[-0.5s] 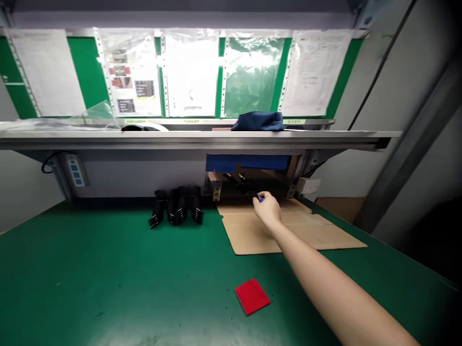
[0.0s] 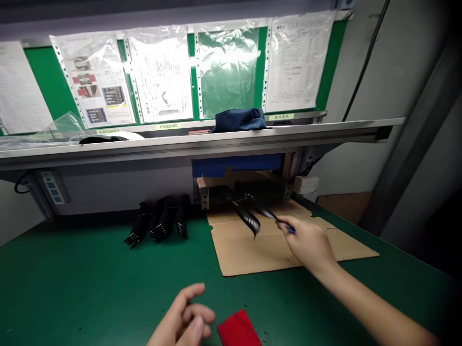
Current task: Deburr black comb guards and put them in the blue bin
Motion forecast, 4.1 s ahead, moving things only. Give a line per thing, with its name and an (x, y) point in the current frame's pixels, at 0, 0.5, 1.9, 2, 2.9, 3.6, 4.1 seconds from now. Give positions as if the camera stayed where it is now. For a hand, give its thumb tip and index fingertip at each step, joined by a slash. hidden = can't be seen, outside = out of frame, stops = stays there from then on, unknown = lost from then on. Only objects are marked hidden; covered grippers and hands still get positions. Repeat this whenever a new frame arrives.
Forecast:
blue utility knife: (287, 227) (259, 295) (284, 300) stops
red sanding pad: (239, 331) (239, 331) (237, 295) (239, 299) (225, 306) (232, 337) (244, 292)
black comb guards with sprue: (245, 207) (182, 272) (178, 310) (183, 318) (192, 327) (196, 328) (203, 331)
left hand: (198, 292)/(202, 279) (163, 262)/(174, 261) (189, 290)/(207, 289) (191, 293)/(209, 295) (206, 314)/(210, 336) (204, 312)/(213, 323) (206, 314)/(221, 319)
right hand: (281, 224)/(275, 220) (245, 312)/(242, 298) (241, 287)/(231, 275) (239, 290)/(229, 275) (221, 329)/(206, 311) (221, 318)/(220, 318) (230, 291)/(226, 294)

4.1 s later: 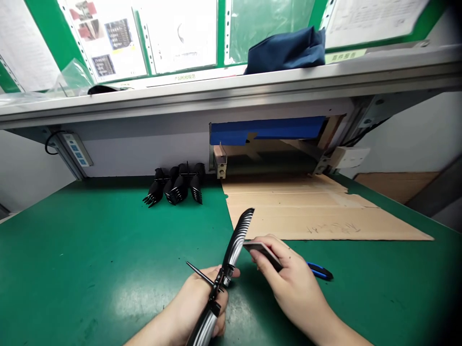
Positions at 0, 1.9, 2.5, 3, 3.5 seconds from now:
red sanding pad: (263, 255) (234, 281) stops
black comb guards with sprue: (220, 281) hidden (237, 244) (239, 277) (204, 285)

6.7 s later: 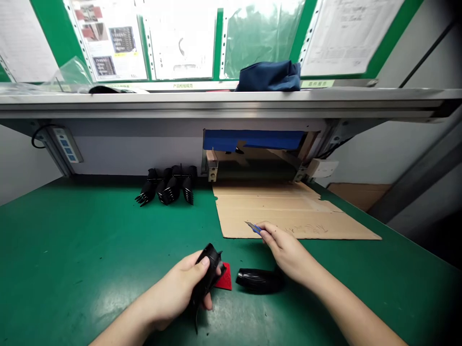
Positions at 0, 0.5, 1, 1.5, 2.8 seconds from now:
blue utility knife: (260, 232) (261, 255) (268, 262) (236, 271) hidden
pair of black comb guards: (205, 279) (213, 308) (216, 312) (220, 305) (212, 293)
left hand: (208, 254)/(219, 272) (223, 275)/(232, 302) (219, 284)/(225, 308) (222, 283)/(225, 303) (218, 269)/(222, 279)
right hand: (262, 230)/(256, 235) (233, 289)/(231, 264) (238, 280)/(244, 285) (244, 280)/(259, 297) (236, 287)/(244, 298)

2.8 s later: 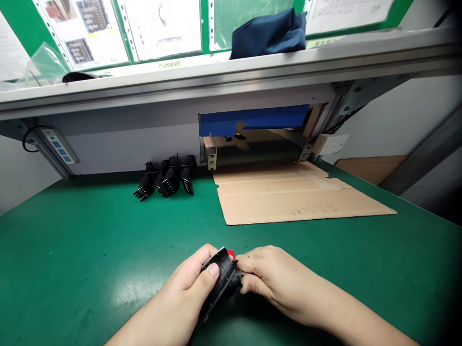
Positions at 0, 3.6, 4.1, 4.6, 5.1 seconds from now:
blue utility knife: hidden hidden (241, 262) (224, 245) (254, 245)
pair of black comb guards: hidden (315, 288) (195, 230) (193, 239) (197, 246)
left hand: (219, 261)/(225, 270) (323, 304)/(305, 265) (188, 226)/(195, 213) (193, 245)/(192, 224) (197, 254)/(195, 231)

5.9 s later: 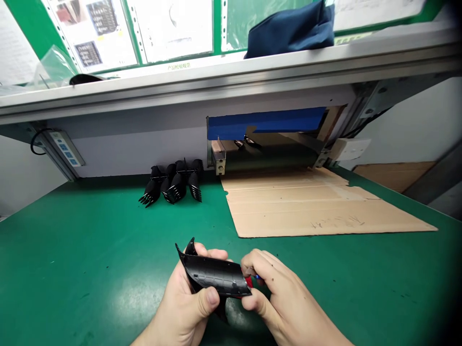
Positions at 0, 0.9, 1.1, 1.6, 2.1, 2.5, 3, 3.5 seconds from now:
blue utility knife: (257, 278) (266, 310) (273, 300) (279, 269) (289, 275) (287, 281) (287, 286) (276, 293)
pair of black comb guards: (213, 273) (206, 264) (205, 263) (202, 267) (205, 274) (205, 278) (202, 275) (206, 274)
left hand: (216, 286)/(206, 252) (206, 267)/(202, 246) (204, 261)/(201, 243) (203, 272)/(194, 245) (209, 284)/(198, 252) (210, 294)/(198, 256) (206, 287)/(193, 251) (212, 286)/(200, 251)
right hand: (254, 298)/(253, 289) (234, 302)/(230, 307) (246, 290)/(252, 299) (240, 304)/(237, 271) (242, 283)/(251, 290) (246, 309)/(253, 306) (257, 269)/(265, 287) (251, 311)/(249, 284)

